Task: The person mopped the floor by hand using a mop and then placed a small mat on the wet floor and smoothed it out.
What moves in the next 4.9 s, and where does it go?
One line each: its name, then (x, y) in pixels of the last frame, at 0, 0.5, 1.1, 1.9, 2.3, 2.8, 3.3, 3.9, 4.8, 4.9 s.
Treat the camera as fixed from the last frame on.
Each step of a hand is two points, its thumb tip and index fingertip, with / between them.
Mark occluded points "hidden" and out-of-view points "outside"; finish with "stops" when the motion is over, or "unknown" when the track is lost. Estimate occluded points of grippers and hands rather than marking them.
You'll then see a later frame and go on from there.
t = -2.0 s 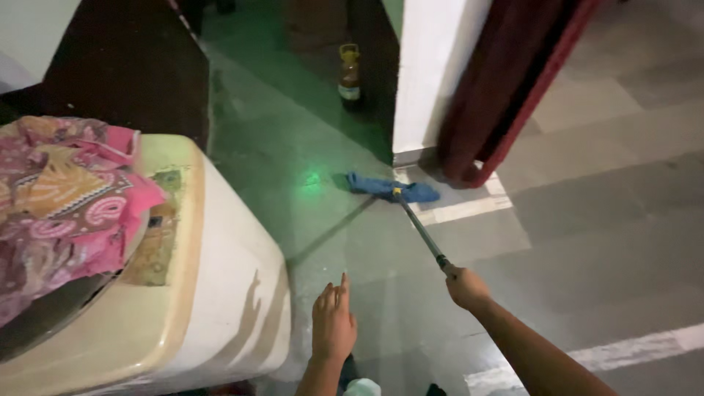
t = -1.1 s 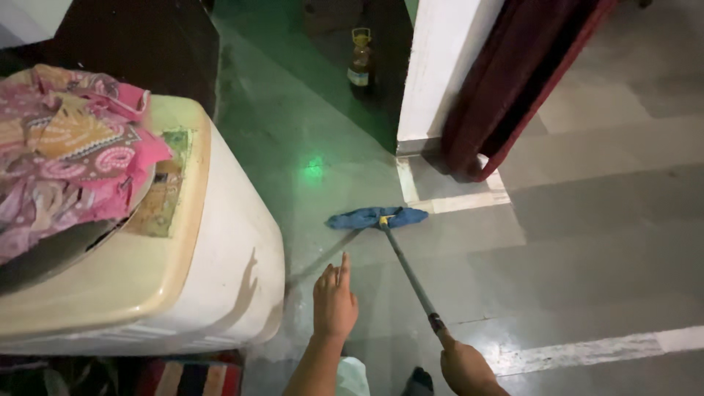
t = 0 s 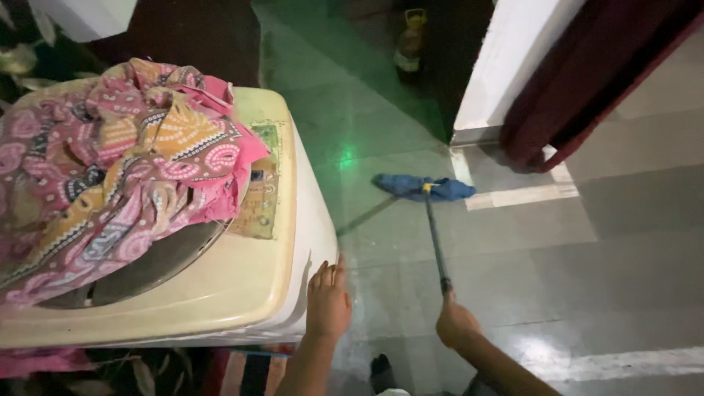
floor mop with blue cloth head and grey handle: (427, 188) (403, 208) (399, 195) (385, 190) (374, 215) (366, 231) (369, 237) (357, 269) (349, 318) (348, 314)
left hand: (343, 294)/(340, 255) (343, 300)/(339, 261) (344, 305)/(338, 265) (360, 259)/(353, 224) (350, 255)/(331, 221) (336, 301)/(317, 263) (320, 343)/(297, 303) (314, 366)/(294, 325) outside/(269, 361) outside/(261, 367)
right hand: (447, 317)/(456, 289) (445, 337)/(450, 311) (438, 312)/(440, 287) (425, 293)/(431, 271) (436, 311)/(436, 287) (418, 347)/(427, 319) (436, 353)/(438, 338) (429, 389)/(430, 363) outside outside

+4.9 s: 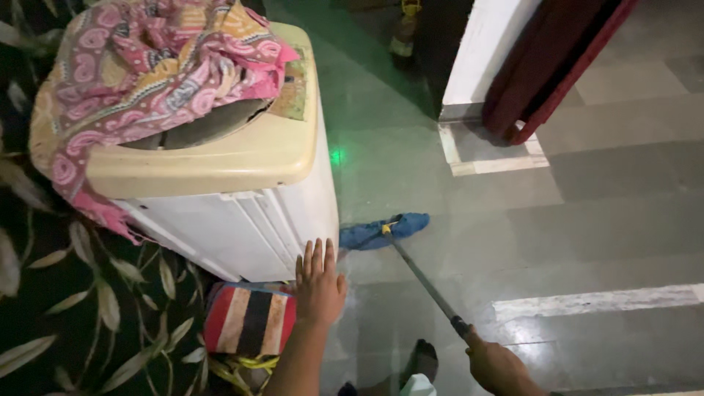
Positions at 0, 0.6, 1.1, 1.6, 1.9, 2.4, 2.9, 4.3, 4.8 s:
floor mop with blue cloth head and grey handle: (386, 230) (366, 204) (375, 237) (386, 175) (379, 191) (355, 234) (353, 279) (324, 355) outside
left hand: (342, 277)/(327, 240) (301, 297)/(287, 261) (310, 290)/(296, 254) (293, 313)/(279, 277) (291, 316)/(275, 281) (301, 319)/(289, 283) (305, 353)/(296, 315) outside/(265, 395) outside
right hand: (473, 353)/(472, 328) (413, 293)/(418, 274) (463, 346)/(464, 335) (417, 263)/(418, 259) (417, 295)/(418, 287) (406, 367)/(407, 339) outside outside outside

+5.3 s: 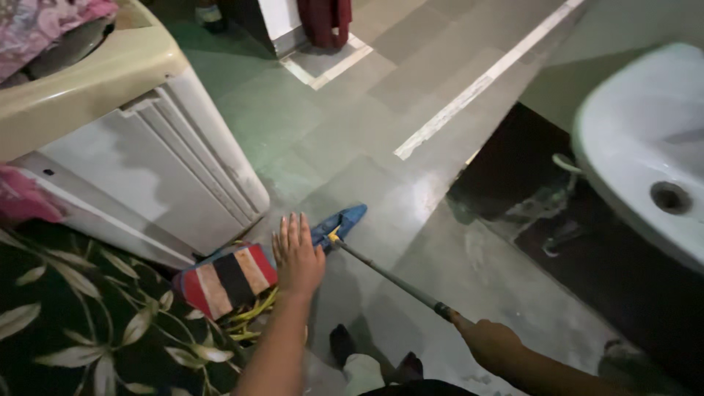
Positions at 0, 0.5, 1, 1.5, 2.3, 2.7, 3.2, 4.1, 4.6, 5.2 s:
floor mop with blue cloth head and grey handle: (333, 236) (340, 236) (332, 214) (375, 273) (441, 251) (472, 227) (569, 362) outside outside outside
left hand: (319, 247)/(300, 214) (330, 251)/(313, 218) (319, 244)/(307, 210) (343, 247)/(338, 211) (405, 257)/(407, 220) (432, 247)/(441, 211) (527, 259)/(561, 231) (608, 320)/(665, 307) (610, 372)/(678, 384) outside
right hand: (475, 338)/(451, 310) (453, 344)/(438, 313) (422, 322)/(413, 296) (458, 392)/(454, 360) outside outside/(535, 384) outside outside outside outside

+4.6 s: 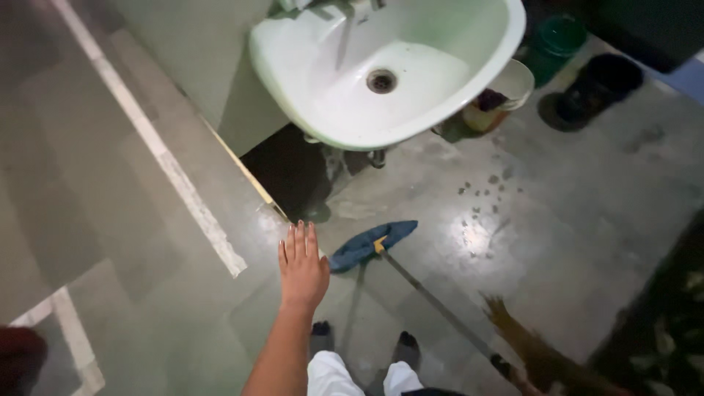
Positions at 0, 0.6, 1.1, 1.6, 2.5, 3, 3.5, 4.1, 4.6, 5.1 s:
floor mop with blue cloth head and grey handle: (380, 245) (382, 209) (429, 250) (462, 305) outside outside outside outside outside outside
left hand: (324, 259)/(309, 224) (346, 221)/(342, 187) (421, 238)/(430, 201) (465, 303)/(479, 266) (504, 353)/(525, 318) (550, 361)/(588, 334) outside outside outside outside
right hand: (482, 343)/(483, 332) (469, 342)/(471, 337) outside outside outside outside outside outside outside outside

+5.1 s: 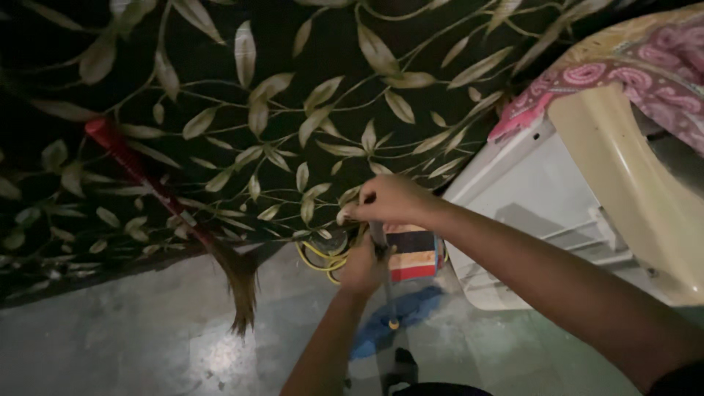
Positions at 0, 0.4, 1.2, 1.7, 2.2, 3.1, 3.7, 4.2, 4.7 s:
floor mop with blue cloth head and grey handle: (394, 323) (372, 312) (310, 301) (337, 321) outside outside (460, 383) (414, 337) (441, 359)
left hand: (392, 248)/(377, 236) (355, 247)/(345, 244) (309, 235)/(303, 230) (376, 282)/(382, 271) (472, 319)/(469, 315) outside (383, 370)/(378, 376) (334, 347)/(333, 347) (358, 371)/(361, 374)
right hand: (347, 213)/(370, 216) (309, 215)/(325, 214) (265, 199)/(277, 203) (367, 257)/(383, 251) (466, 303)/(481, 279) (447, 389)/(428, 384) (373, 364)/(381, 351) (330, 328)/(342, 319) (360, 351)/(365, 353)

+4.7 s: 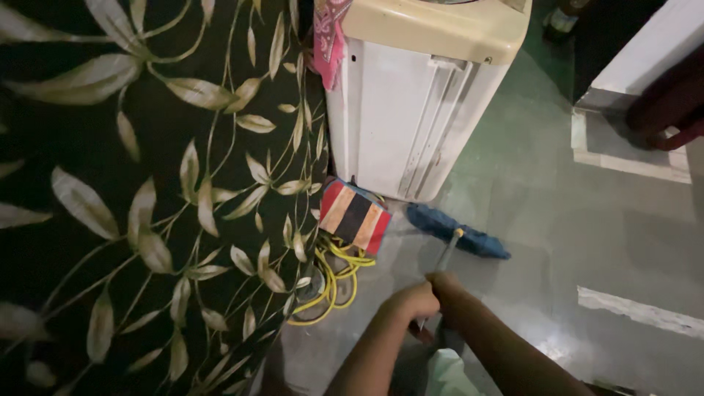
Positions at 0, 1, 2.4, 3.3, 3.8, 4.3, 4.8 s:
floor mop with blue cloth head and grey handle: (459, 233) (442, 242) (565, 187) (553, 197) (628, 163) (603, 183) (580, 192)
left hand: (435, 307)/(438, 306) (396, 319)/(396, 320) (497, 231)/(495, 230) (488, 249)/(481, 253) (564, 227)/(558, 219) (543, 256)/(538, 252) (519, 278)/(517, 278)
right hand: (419, 301)/(423, 298) (391, 301)/(392, 304) (475, 225)/(477, 234) (474, 231)/(474, 241) (538, 209)/(538, 216) (518, 245)/(518, 247) (496, 284)/(505, 281)

